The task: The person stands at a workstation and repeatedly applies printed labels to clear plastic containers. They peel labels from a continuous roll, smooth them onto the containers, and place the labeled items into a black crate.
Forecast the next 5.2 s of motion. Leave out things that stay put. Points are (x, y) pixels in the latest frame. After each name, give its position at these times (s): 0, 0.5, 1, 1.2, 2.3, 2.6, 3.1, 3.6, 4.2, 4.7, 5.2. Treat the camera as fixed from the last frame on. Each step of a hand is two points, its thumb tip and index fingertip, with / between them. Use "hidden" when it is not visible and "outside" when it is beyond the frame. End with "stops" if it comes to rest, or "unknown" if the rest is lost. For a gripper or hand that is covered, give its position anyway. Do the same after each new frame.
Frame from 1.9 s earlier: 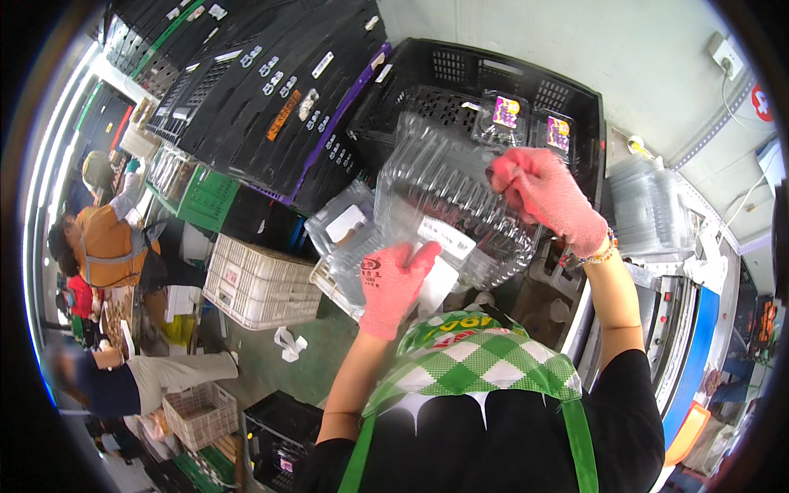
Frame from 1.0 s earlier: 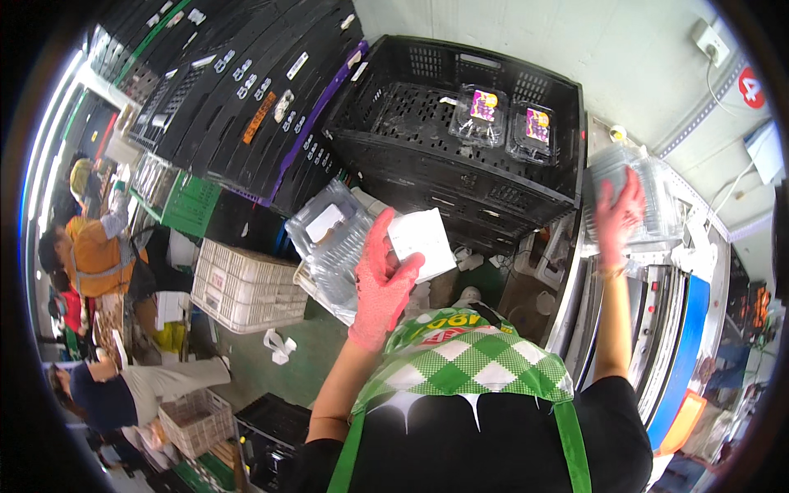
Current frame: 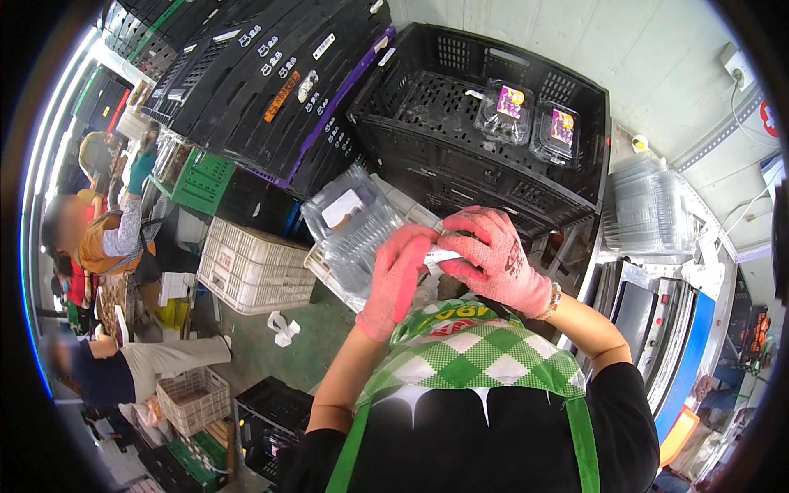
clear plastic clamshell container: (354, 232) (354, 232) (354, 232) (354, 232) (347, 237) (333, 188) (458, 204) (600, 136) (655, 207) stops
short white label backing strip: (440, 258) (443, 266) (478, 283) hidden hidden hidden hidden hidden hidden hidden hidden
small white printed label: (440, 256) (443, 262) (465, 230) (466, 228) (372, 298) (375, 278) (449, 234) (655, 137) hidden hidden hidden
left hand: (425, 238)/(437, 236) (421, 231)/(440, 242) (449, 262)/(452, 261) (461, 284)/(456, 268) (359, 304)/(370, 308) (357, 277)/(373, 281) (431, 234)/(430, 254) (443, 245)/(438, 261) (464, 264)/(455, 274) (466, 277)/(456, 288) (419, 301)/(412, 307)
right hand: (454, 266)/(445, 241) (455, 262)/(449, 249) (471, 228)/(469, 219) (469, 223)/(466, 213) (384, 257)/(393, 254) (384, 154)/(390, 164) (502, 152)/(495, 168) (668, 179)/(669, 174) (667, 197)/(668, 200) (650, 211)/(661, 202) (561, 252)/(565, 240)

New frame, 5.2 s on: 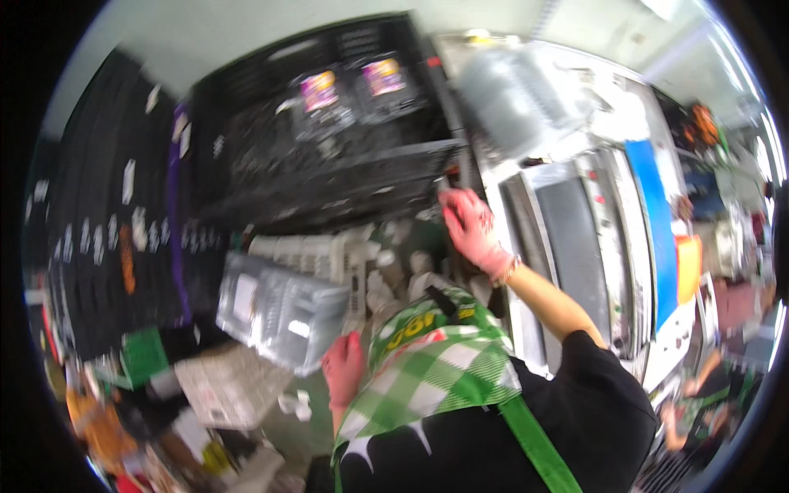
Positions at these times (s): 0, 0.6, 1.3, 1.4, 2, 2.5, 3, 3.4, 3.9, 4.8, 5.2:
long white strip of printed labels: (610, 111) (610, 136) (620, 134) (615, 133) (709, 87) outside (217, 363) (319, 310) (318, 283) (271, 217) (256, 261)
left hand: (353, 338)/(354, 344) (393, 273)/(387, 283) (389, 287)/(381, 292) (388, 288)/(380, 294) (391, 273)/(382, 275) (380, 277)/(362, 241) (271, 338)/(254, 316) (191, 394)/(175, 391) (171, 422)/(163, 411) (176, 433)/(167, 408) (197, 357)/(198, 320)
right hand: (450, 211)/(447, 198) (613, 145)/(613, 127) (584, 151)/(580, 134) (584, 151)/(581, 140) unknown

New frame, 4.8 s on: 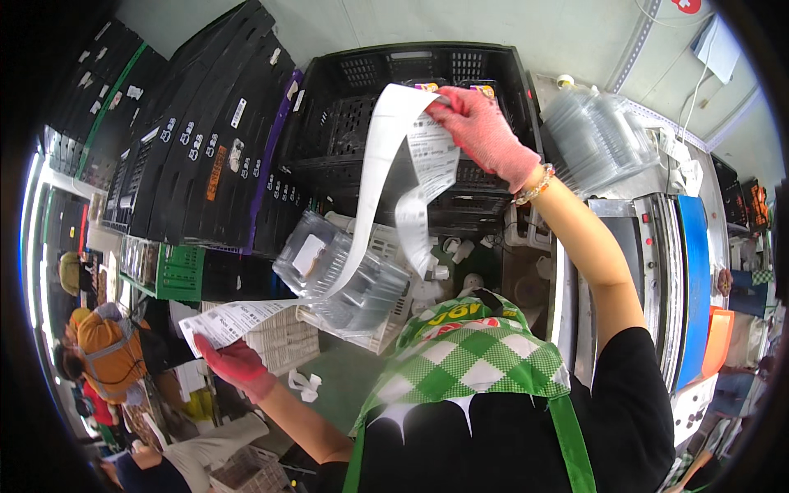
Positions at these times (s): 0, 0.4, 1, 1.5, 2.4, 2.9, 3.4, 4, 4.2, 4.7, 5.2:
long white strip of printed labels: (376, 173) (356, 199) (372, 104) (377, 63) (359, 58) (368, 107) (419, 256) (414, 233) (419, 241) (398, 238) (401, 253)
left hand: (197, 340)/(197, 317) (262, 269)/(273, 242) (421, 196)/(417, 174) (449, 229)/(458, 228) (285, 173)/(288, 151) (344, 181)/(382, 170) (436, 322)/(450, 288) (388, 179)/(412, 188) (356, 181)/(392, 185) (397, 266)/(404, 257) (396, 280)/(402, 268)
right hand: (428, 107)/(433, 118) (439, 57)/(446, 77) (401, 10)/(385, 13) unknown

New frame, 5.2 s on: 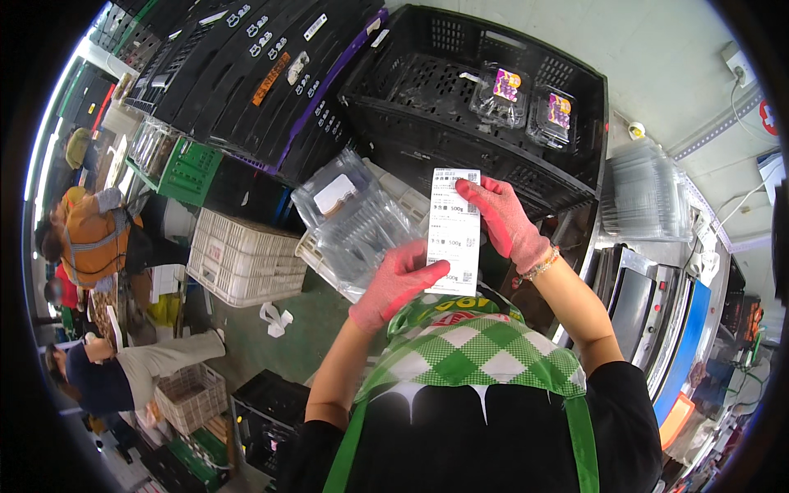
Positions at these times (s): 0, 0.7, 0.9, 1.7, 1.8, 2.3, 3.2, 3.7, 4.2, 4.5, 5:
clear plastic clamshell container: (355, 222) (355, 222) (348, 221) (356, 219) (348, 218) (437, 166) (557, 150) (642, 184) (724, 136) (701, 142) (695, 140)
long white strip of printed labels: (454, 232) (406, 272) (409, 306) (365, 308) (366, 309) (427, 223) (484, 258) (482, 244) (480, 277) (469, 273) (457, 283)
left hand: (442, 258)/(449, 247) (402, 303)/(404, 289) (375, 341)/(383, 327) (351, 312)/(361, 307) (357, 310)/(366, 304) (413, 222)/(417, 214) (482, 234)/(469, 228) (464, 247)/(465, 209) (432, 273)/(426, 249) (437, 264)/(431, 264) (441, 287)/(442, 280)
right hand: (458, 190)/(447, 193) (407, 250)/(428, 244) (379, 240)/(382, 221) (380, 251)/(386, 248) (372, 243)/(375, 242) (477, 101)/(470, 121) (648, 136)/(635, 144) (722, 177)/(710, 181) (765, 193)/(757, 181) (752, 180)/(739, 176) (756, 182)/(743, 176)

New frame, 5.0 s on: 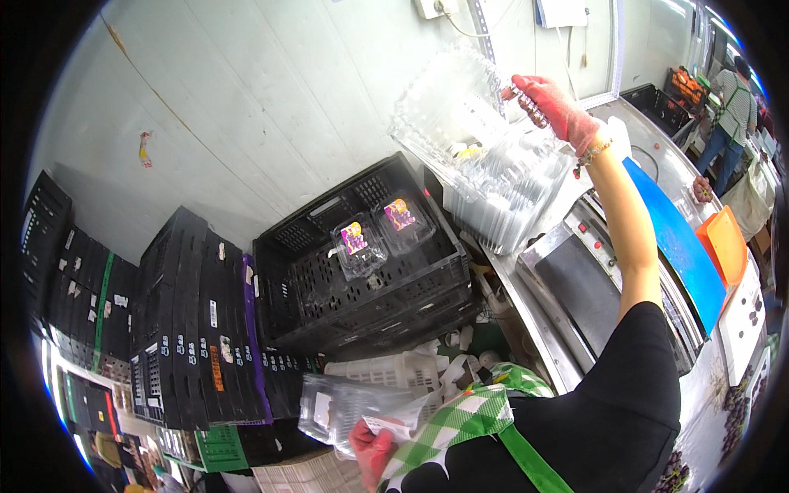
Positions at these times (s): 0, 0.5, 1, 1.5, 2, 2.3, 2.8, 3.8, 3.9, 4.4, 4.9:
clear plastic clamshell container: (466, 121) (507, 180) (512, 182) (512, 182) (512, 182) (512, 182) (512, 182) (512, 182) (512, 182) hidden hidden
clear plastic clamshell container: (345, 413) (345, 413) (345, 413) (348, 407) (354, 409) (354, 411) (342, 413) (370, 334) (373, 315) (511, 182) (498, 198)
long white strip of printed labels: (397, 419) (392, 421) (343, 436) (338, 463) (338, 462) (342, 455) (351, 457) (370, 377) (382, 360) (369, 412) (384, 445)
left hand: (387, 430)/(387, 424) (382, 427)/(381, 424) (335, 439)/(344, 436) (331, 467)/(340, 465) (331, 468)/(337, 464) (332, 459)/(341, 455) (343, 458)/(349, 456) (358, 370)/(366, 384) (368, 367)/(376, 379) (367, 425)/(338, 411) (372, 465)/(373, 457)
right hand: (517, 70)/(509, 87) (488, 181)/(493, 180) (393, 354)/(379, 350) (392, 416)/(394, 411) (383, 415)/(383, 411) (386, 423)/(387, 421) (337, 406)/(339, 402) (347, 298)/(359, 306) (349, 273)/(359, 278) (501, 149)/(511, 151) (476, 196)/(478, 183)

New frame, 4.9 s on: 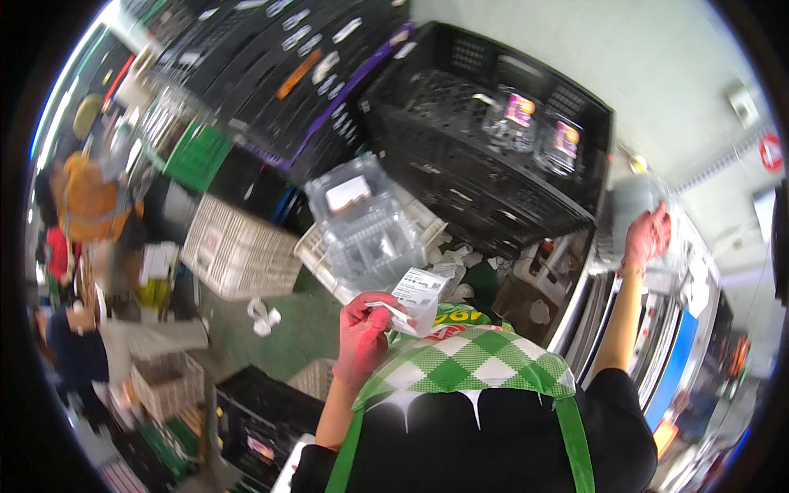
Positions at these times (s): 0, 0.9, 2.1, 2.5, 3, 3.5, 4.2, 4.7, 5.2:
clear plastic clamshell container: (364, 224) (356, 176) (711, 170) (645, 220) stops
clear plastic clamshell container: hidden (364, 227) (364, 227) (364, 227) (364, 227) (360, 224) (359, 211) (467, 150) (481, 193)
long white strip of printed labels: (417, 302) (352, 296) (426, 274) (441, 297) (388, 340) (385, 343) (377, 315) (428, 252) (464, 237)
left hand: (383, 312)/(390, 303) (346, 294)/(349, 301) (414, 264)/(400, 229) (397, 305)/(395, 286) (343, 332)/(352, 343) (357, 341)/(361, 332) (367, 305)/(371, 305) (421, 239)/(402, 263) (455, 226)/(456, 226)
right hand: (646, 208)/(655, 204) (388, 159)/(393, 158) (733, 209)/(732, 203) (658, 208)/(658, 216) (419, 250)/(415, 237) (385, 259)/(394, 259) (397, 179)/(396, 175) (526, 114)/(517, 128) (527, 150)/(522, 166)

